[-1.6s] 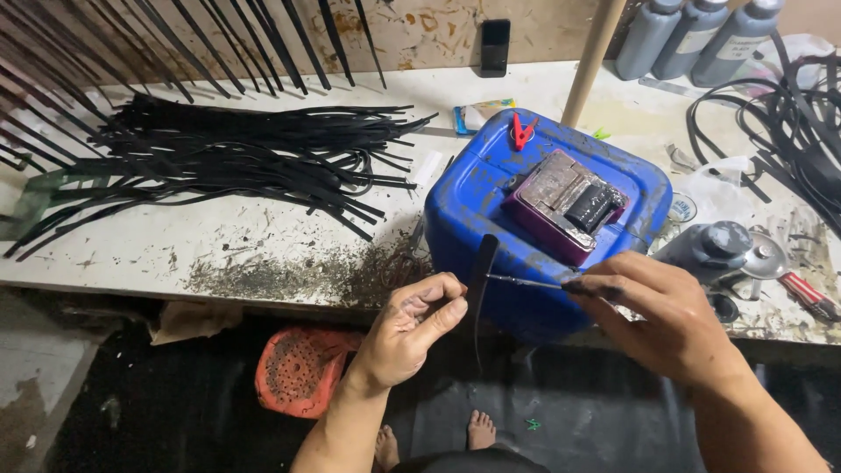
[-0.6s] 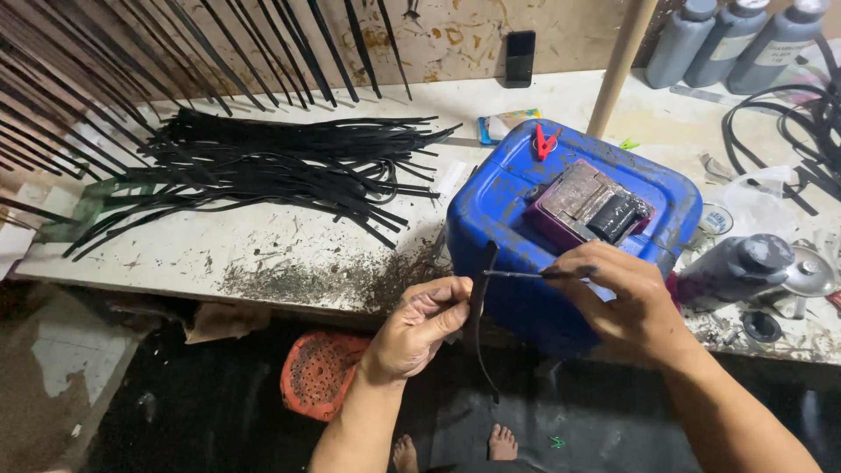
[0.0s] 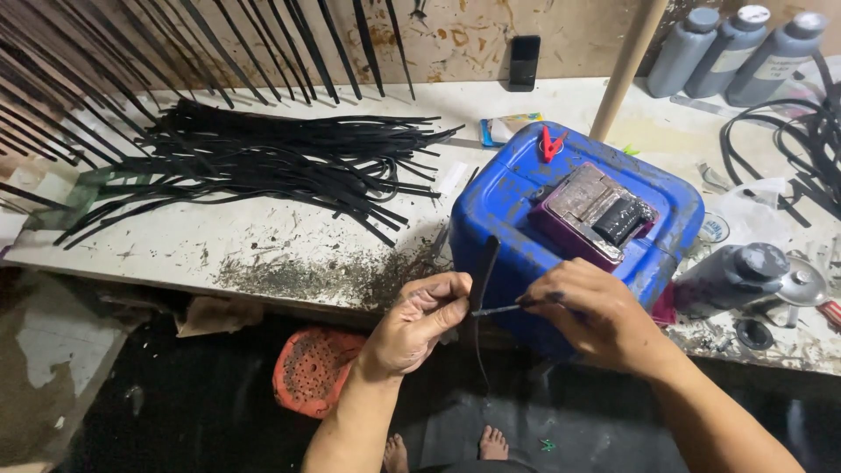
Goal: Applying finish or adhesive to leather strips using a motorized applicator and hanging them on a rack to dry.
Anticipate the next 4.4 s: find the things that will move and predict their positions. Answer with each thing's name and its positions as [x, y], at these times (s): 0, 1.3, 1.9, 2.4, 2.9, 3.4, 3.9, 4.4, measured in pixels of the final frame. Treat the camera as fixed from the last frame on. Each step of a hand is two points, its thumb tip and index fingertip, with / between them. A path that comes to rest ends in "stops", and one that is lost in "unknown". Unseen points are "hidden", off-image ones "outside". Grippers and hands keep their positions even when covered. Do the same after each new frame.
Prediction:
black leather strip: [477, 310] [471, 300] [410, 286] [264, 350] [146, 445] [135, 467] outside [143, 459]
thin metal applicator rod: [515, 307] [662, 166] [640, 168] [640, 168] hidden hidden hidden hidden
left hand: [469, 297]/[478, 306] [459, 308]/[449, 322] [401, 296]/[399, 309] [238, 358]/[255, 369] outside outside outside outside
right hand: [531, 302]/[524, 307] [660, 195]/[669, 200] [602, 283]/[616, 299] [401, 380]/[376, 394] [305, 412]/[299, 428] [220, 434]/[222, 454] [195, 435]/[201, 455] [176, 440]/[182, 456]

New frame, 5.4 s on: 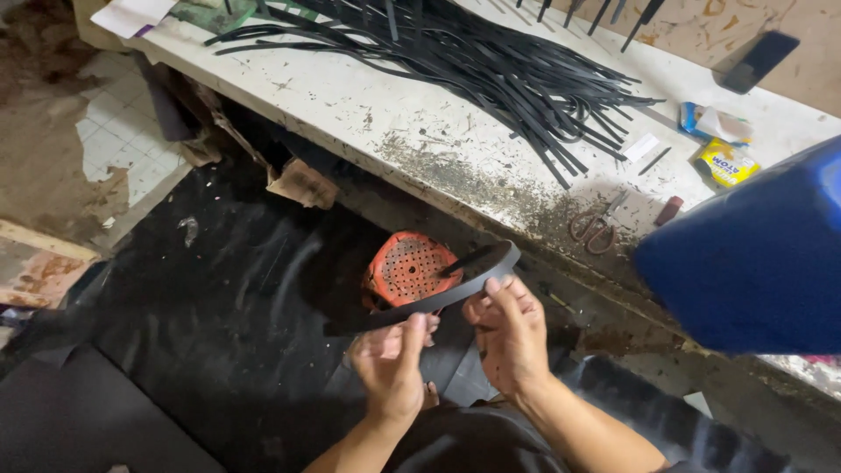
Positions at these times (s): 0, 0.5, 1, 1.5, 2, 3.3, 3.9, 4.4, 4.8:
black leather strip: [476, 282] [436, 291] [451, 253] [473, 197] [479, 145] outside outside hidden hidden
left hand: [415, 315]/[430, 325] [390, 321]/[408, 339] [350, 325]/[361, 332] [360, 270]/[361, 273] [352, 246]/[348, 255] [248, 0]/outside outside outside unknown
right hand: [492, 281]/[500, 305] [487, 267]/[491, 290] [549, 192]/[556, 207] [517, 183]/[528, 187] [549, 104]/[559, 110] outside unknown

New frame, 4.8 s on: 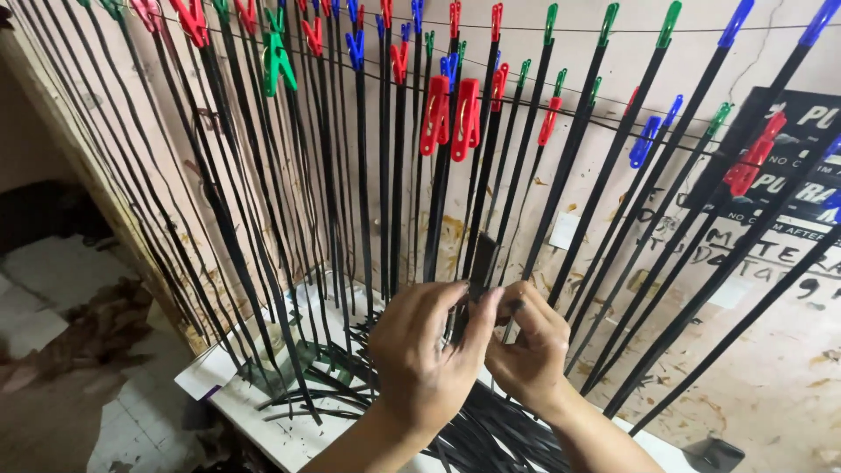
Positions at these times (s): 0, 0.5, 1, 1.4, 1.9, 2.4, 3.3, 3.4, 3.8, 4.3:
black leather strip: [473, 292] [494, 341] [526, 295] [543, 285] [534, 255] [532, 258] [530, 265] [530, 267] [528, 273] [507, 274]
red clothespin: [549, 121] [549, 121] [545, 120] [578, 105] [573, 112] [574, 115] [577, 118] [577, 117] [577, 113] [575, 107]
left hand: [496, 299]/[467, 291] [497, 259]/[494, 262] [530, 221]/[530, 228] [554, 203]/[555, 203] [551, 185]/[557, 190] [551, 179]/[557, 179] [552, 178]/[560, 179] [553, 179]/[559, 176] [536, 191]/[545, 177] [536, 210]/[536, 192]
right hand: [475, 307]/[484, 317] [576, 203]/[585, 198] [549, 117]/[552, 103] [580, 88]/[578, 95] [574, 90]/[579, 83] [576, 93]/[577, 90] [573, 103]/[573, 95] [575, 99]/[575, 98] [583, 88]/[587, 108] [576, 99]/[595, 82]

